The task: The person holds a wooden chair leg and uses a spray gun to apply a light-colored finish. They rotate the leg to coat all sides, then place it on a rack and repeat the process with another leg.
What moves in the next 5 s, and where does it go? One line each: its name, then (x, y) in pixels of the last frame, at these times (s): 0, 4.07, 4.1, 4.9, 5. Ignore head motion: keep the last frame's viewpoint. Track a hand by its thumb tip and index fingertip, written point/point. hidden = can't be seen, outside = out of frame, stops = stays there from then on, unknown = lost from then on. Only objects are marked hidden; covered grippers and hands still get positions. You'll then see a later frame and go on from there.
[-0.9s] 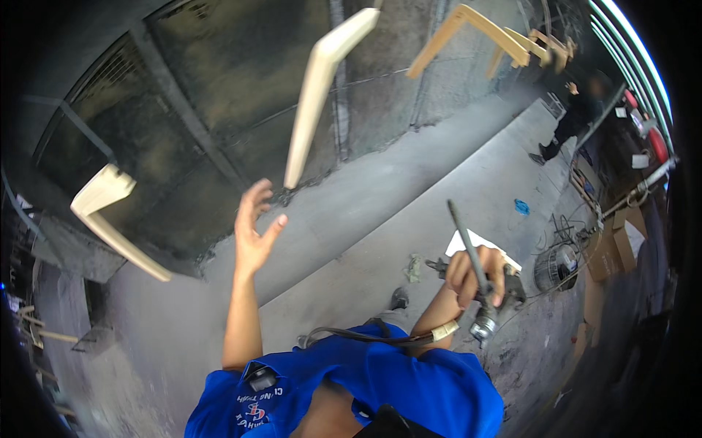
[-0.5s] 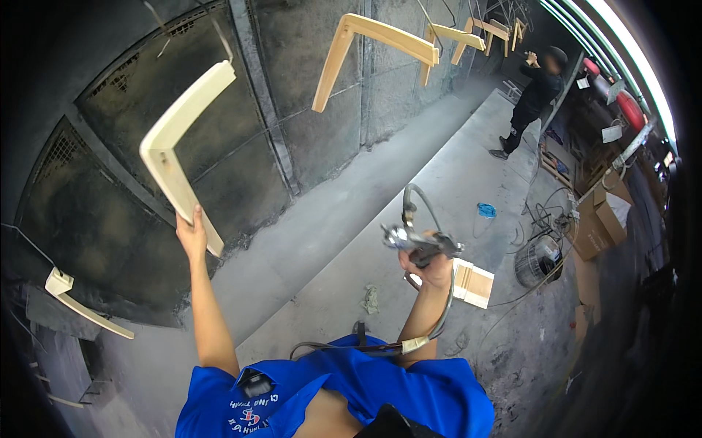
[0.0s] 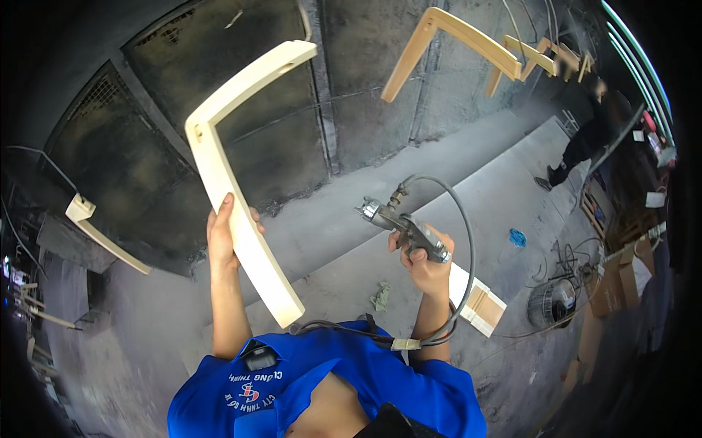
metal spray gun with hose: (408, 228) (458, 208) (456, 206) (426, 191) (418, 189)
L-shaped wooden chair leg: (204, 137) (328, 26) (325, 25) (274, 35) (274, 35)
L-shaped wooden chair leg: (81, 219) (81, 219) (81, 219) (129, 174) (135, 175)
left hand: (227, 194)/(239, 201) outside outside (147, 218)/(140, 211) (153, 219)/(154, 216)
right hand: (409, 243)/(401, 234) (454, 220)/(437, 217) (451, 218)/(433, 217) (450, 204)/(408, 197) (443, 203)/(403, 196)

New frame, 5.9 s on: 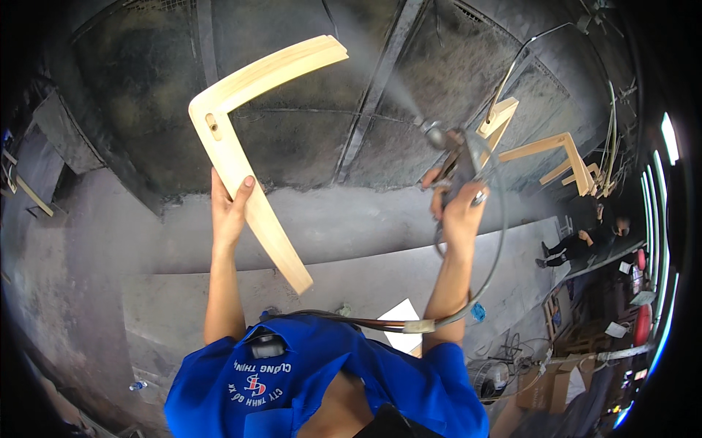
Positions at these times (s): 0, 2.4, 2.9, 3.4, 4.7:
metal spray gun with hose: (458, 159) (425, 284) (422, 282) (474, 247) (310, 285)
L-shaped wooden chair leg: (212, 118) hidden hidden (419, 92) (428, 104)
right hand: (478, 174)/(449, 144) (435, 297)/(419, 279) (427, 283)/(413, 282) (480, 271)/(461, 232) (306, 294)/(307, 293)

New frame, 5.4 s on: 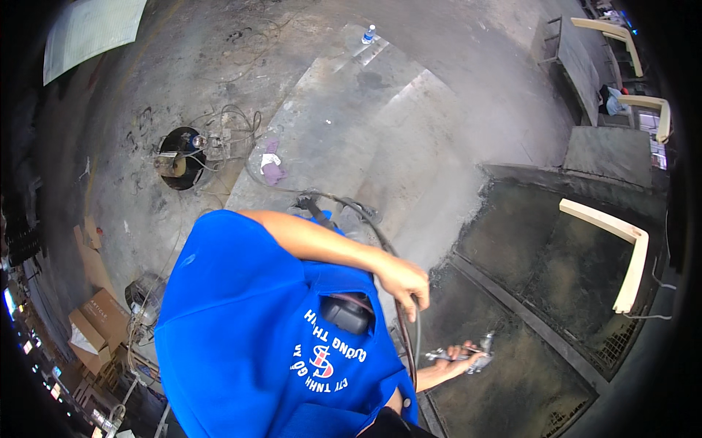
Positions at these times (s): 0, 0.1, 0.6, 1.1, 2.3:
metal spray gun with hose: (469, 354) (489, 350) (504, 360) (473, 365) (508, 434)
L-shaped wooden chair leg: (636, 237) (636, 237) (636, 237) (626, 248) (632, 285)
left hand: (410, 323)/(409, 305) (432, 321)/(430, 301) (459, 276)/(460, 269) (605, 224)/(608, 216) (558, 263)/(558, 262)
right hand: (486, 352)/(475, 347) (506, 351)/(494, 341) (507, 366)/(501, 349) (471, 370)/(470, 350) outside/(505, 419)

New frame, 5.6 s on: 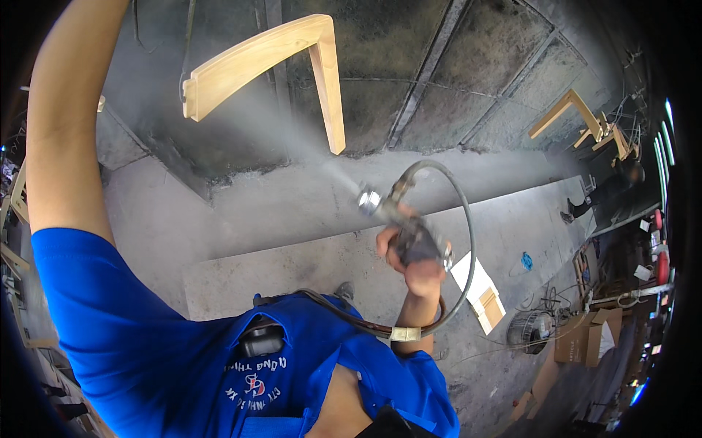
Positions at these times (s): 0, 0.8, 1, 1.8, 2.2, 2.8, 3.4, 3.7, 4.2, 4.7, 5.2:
metal spray gun with hose: (406, 228) (389, 216) (395, 216) (346, 215) (356, 218) (425, 243) (419, 241) (389, 228) (333, 224) (349, 217) (352, 151)
L-shaped wooden chair leg: (29, 161) (29, 161) (29, 161) (29, 161) (29, 161) (29, 161) (29, 161) (29, 161) (29, 161) (176, 35) (178, 61)
right hand: (444, 270)/(391, 207) (394, 217)/(380, 226) (416, 227)/(375, 225) (384, 216)/(328, 241) (395, 224)/(334, 246) (448, 288)/(400, 290) (431, 261)/(388, 254) (404, 232)/(368, 222) (369, 224)/(321, 217) (380, 228)/(336, 209) (364, 161)/(345, 155)

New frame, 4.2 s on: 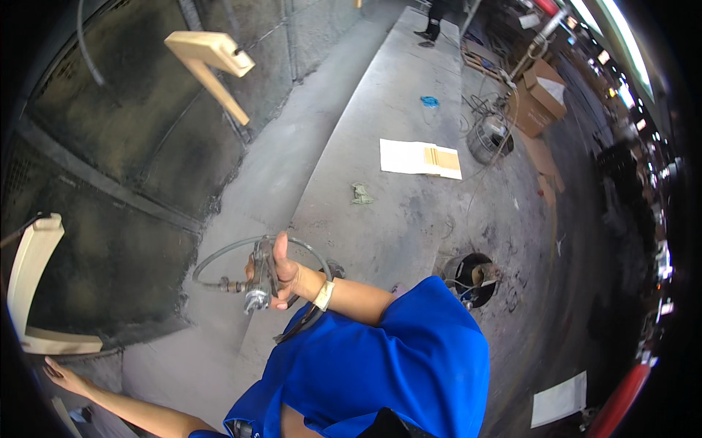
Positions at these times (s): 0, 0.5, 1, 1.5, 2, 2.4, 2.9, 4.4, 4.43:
metal spray gun with hose: (261, 274) (262, 258) (180, 221) (92, 128) (83, 31) (160, 328) (227, 348) (392, 179) (388, 181)
L-shaped wooden chair leg: hidden hidden (27, 304) hidden (37, 233) hidden (15, 191) (76, 79) (79, 75)
left hand: (48, 358)/(45, 364) (77, 333)/(74, 327) (67, 323)/(73, 315) (84, 329)/(71, 321) (72, 324)/(60, 319) (52, 347)/(52, 338) unknown
right hand: (286, 234)/(246, 283) (296, 234)/(246, 263) (193, 225)/(185, 227) (88, 103)/(123, 158) unknown

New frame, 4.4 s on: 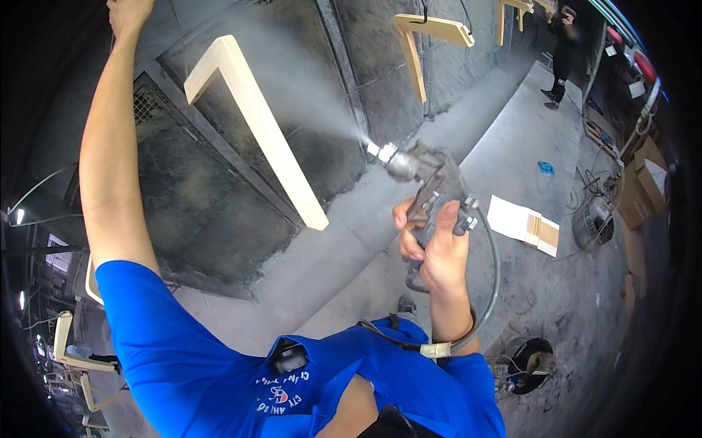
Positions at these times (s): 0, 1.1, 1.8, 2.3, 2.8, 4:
metal spray gun with hose: (434, 184) (428, 185) (347, 113) (404, 163) (309, 175) (99, 177)
L-shaped wooden chair leg: (227, 53) (248, 30) (235, 35) (249, 18) stops
L-shaped wooden chair leg: (92, 285) (92, 285) (92, 285) (92, 285) (138, 225) (141, 215)
left hand: outside (99, 34)/(107, 21) outside (64, 251)/(62, 251) (189, 268)/(176, 268) (166, 283)/(151, 273)
right hand: (452, 204)/(407, 213) (419, 205)/(423, 183) (333, 123)/(344, 108) (400, 162)/(394, 170) (308, 186)/(309, 183) (88, 184)/(123, 176)

